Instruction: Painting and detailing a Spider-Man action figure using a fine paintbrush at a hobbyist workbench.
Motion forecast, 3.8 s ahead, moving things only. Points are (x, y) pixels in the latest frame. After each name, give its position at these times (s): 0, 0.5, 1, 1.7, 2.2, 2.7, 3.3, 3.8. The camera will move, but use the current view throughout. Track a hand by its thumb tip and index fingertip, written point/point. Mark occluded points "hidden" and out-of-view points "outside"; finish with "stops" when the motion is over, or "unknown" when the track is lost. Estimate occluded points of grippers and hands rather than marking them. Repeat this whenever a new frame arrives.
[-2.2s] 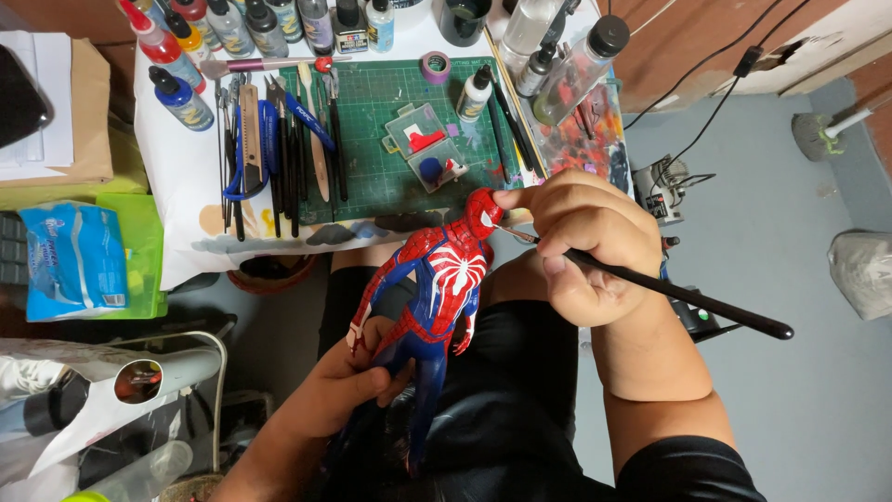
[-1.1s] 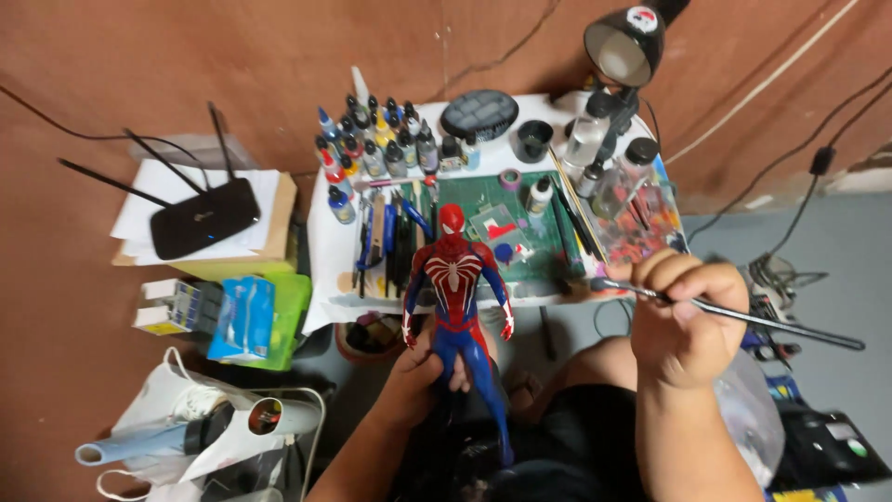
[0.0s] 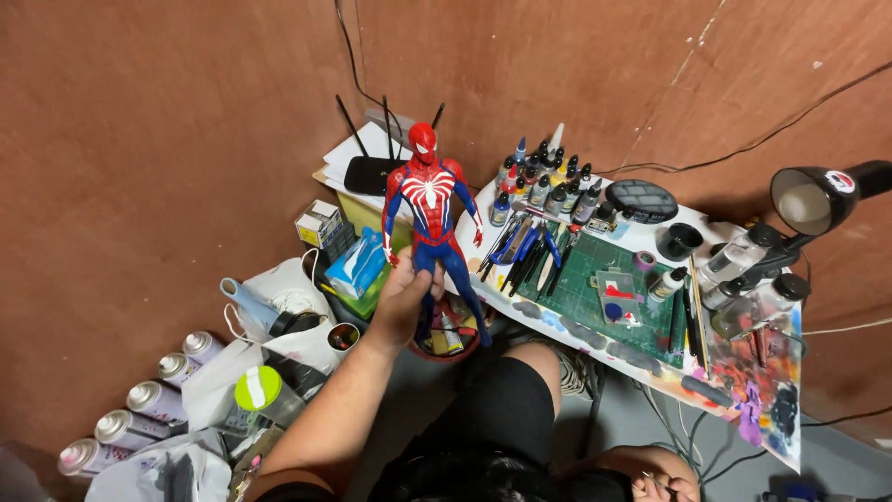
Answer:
Spider-Man action figure: (433, 237) (425, 223) (414, 212) (413, 193) (408, 173) (426, 185) (424, 194) (418, 205)
long black fine paintbrush: (695, 493) (668, 479) (668, 487) (673, 498) (672, 499) (670, 497) (670, 498) outside
left hand: (427, 272)/(431, 256) (421, 254)/(425, 239) (409, 240)/(420, 216) (404, 222)/(427, 221) (423, 205)/(446, 204) (436, 227)/(466, 229) (443, 229)/(464, 250) (445, 244)/(456, 265)

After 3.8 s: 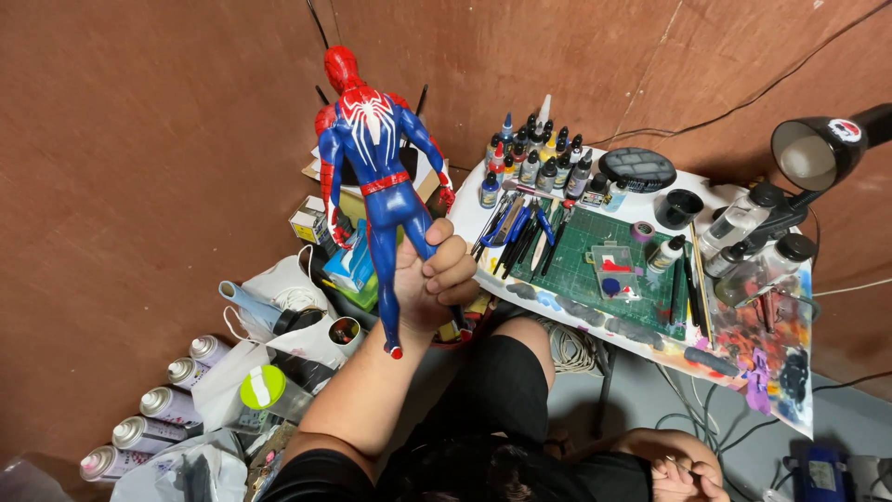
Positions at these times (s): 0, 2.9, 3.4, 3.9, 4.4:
Spider-Man action figure: (386, 185) (525, 85) (537, 87) (535, 94) (538, 103)
left hand: (418, 223)/(430, 244) (516, 128)/(516, 121) (526, 126)/(518, 111) (524, 135)/(520, 119) (529, 144)/(524, 123)
right hand: (710, 474)/(699, 475) (700, 464)/(688, 450) unknown

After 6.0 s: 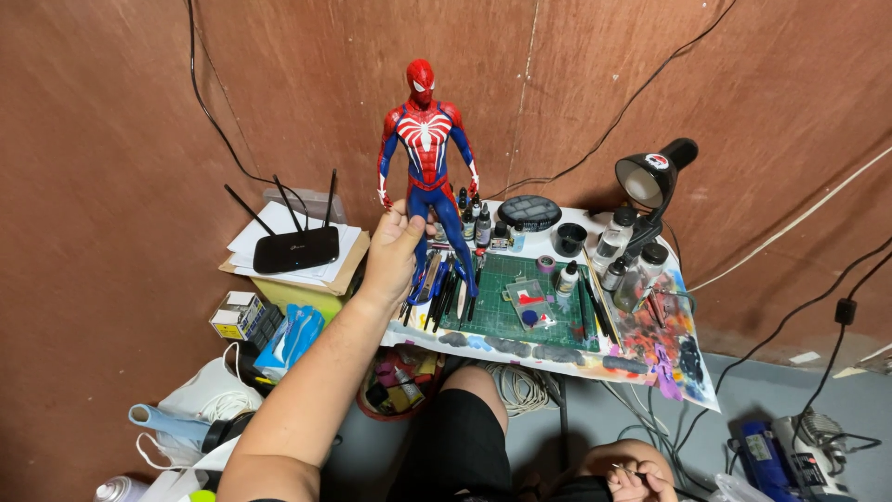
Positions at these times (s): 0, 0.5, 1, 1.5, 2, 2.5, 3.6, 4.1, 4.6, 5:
Spider-Man action figure: (429, 184) (379, 164) (350, 165) (374, 183) (393, 168) (411, 172) (429, 198) (442, 218) (460, 216) (472, 215)
long black fine paintbrush: (640, 477) (643, 477) (659, 484) (662, 483) (658, 484) stops
left hand: (421, 216)/(421, 208) (382, 199)/(381, 196) (351, 203)/(367, 205) (392, 227)/(409, 216) (409, 210)/(429, 203) (406, 211)/(426, 198) (443, 225)/(431, 220) (457, 235)/(449, 222) (476, 217)/(478, 212) (486, 221)/(486, 219)

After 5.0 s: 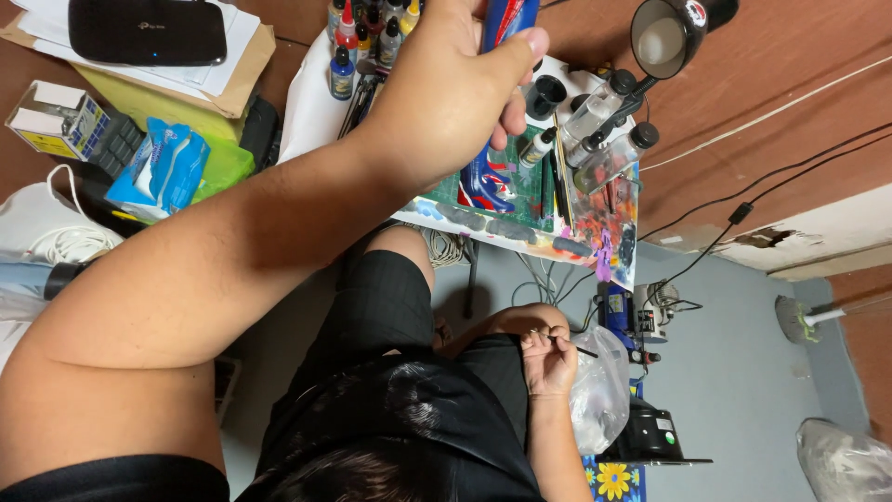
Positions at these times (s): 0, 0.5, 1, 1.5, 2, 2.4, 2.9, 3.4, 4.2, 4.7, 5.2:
Spider-Man action figure: (510, 20) (513, 2) outside outside outside outside outside outside outside outside (503, 36)
left hand: (535, 36)/(529, 34) (539, 41)/(506, 17) (527, 37)/(492, 17) (528, 37)/(491, 12) (496, 24)/outside (475, 32)/outside (454, 20)/outside (433, 32)/outside (436, 56)/(425, 24) (439, 73)/(439, 45) (428, 86)/(446, 67)

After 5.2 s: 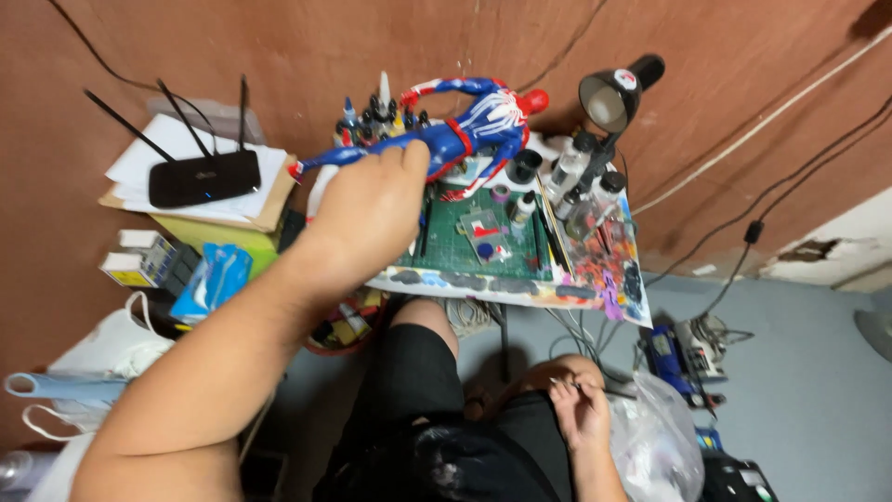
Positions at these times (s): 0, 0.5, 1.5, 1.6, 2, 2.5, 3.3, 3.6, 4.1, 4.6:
Spider-Man action figure: (449, 141) (429, 187) (429, 188) (436, 193) (481, 258) (491, 268) (494, 270) (497, 267) stops
long black fine paintbrush: (591, 389) (579, 257) (586, 241) (606, 245) (610, 296) (638, 331) (629, 336) (634, 343) (635, 353) (634, 356)
left hand: (399, 187)/(409, 171) (406, 252)/(375, 230) (382, 214)/(388, 215) (392, 216)/(395, 223) (424, 271)/(440, 266) (439, 298)/(445, 295) (456, 305)/(461, 303) (462, 306)/(466, 303) (470, 307)/(471, 305) (472, 311)/(472, 306)
right hand: (582, 383)/(579, 377) (557, 258)/(554, 260) (562, 242)/(555, 246) (578, 247)/(572, 247) (568, 308)/(565, 302) (582, 338)/(582, 335) (557, 344)/(558, 341) (557, 347)/(560, 345) (555, 353)/(557, 349) (552, 353)/(554, 349)

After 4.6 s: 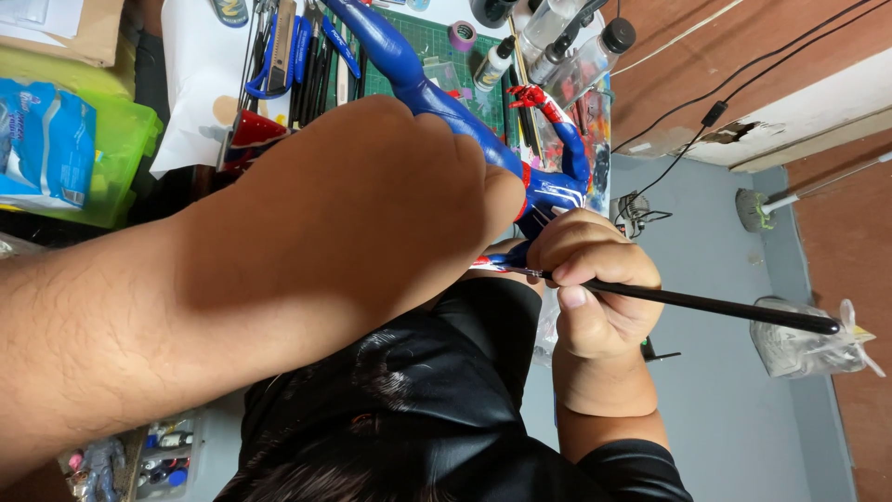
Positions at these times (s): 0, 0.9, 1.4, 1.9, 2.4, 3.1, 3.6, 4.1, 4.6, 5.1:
long black fine paintbrush: (677, 298) (673, 299) (671, 300) (668, 299) (671, 298) (672, 299) (681, 318) (677, 338) stops
left hand: (451, 221)/(450, 212) (472, 249)/(446, 216) (448, 220)/(446, 215) (484, 266)/(443, 216) (486, 267)/(443, 217) (448, 225)/(439, 218) (443, 213)/(447, 226) (447, 216)/(447, 240) stops
right hand: (564, 286)/(562, 277) (560, 286)/(557, 276) (559, 284)/(556, 276) (556, 285)/(551, 276) (560, 283)/(557, 275) (560, 284)/(557, 278) (567, 295)/(564, 288) (564, 306)/(563, 298) (560, 305)/(560, 297) (569, 306)/(566, 300)

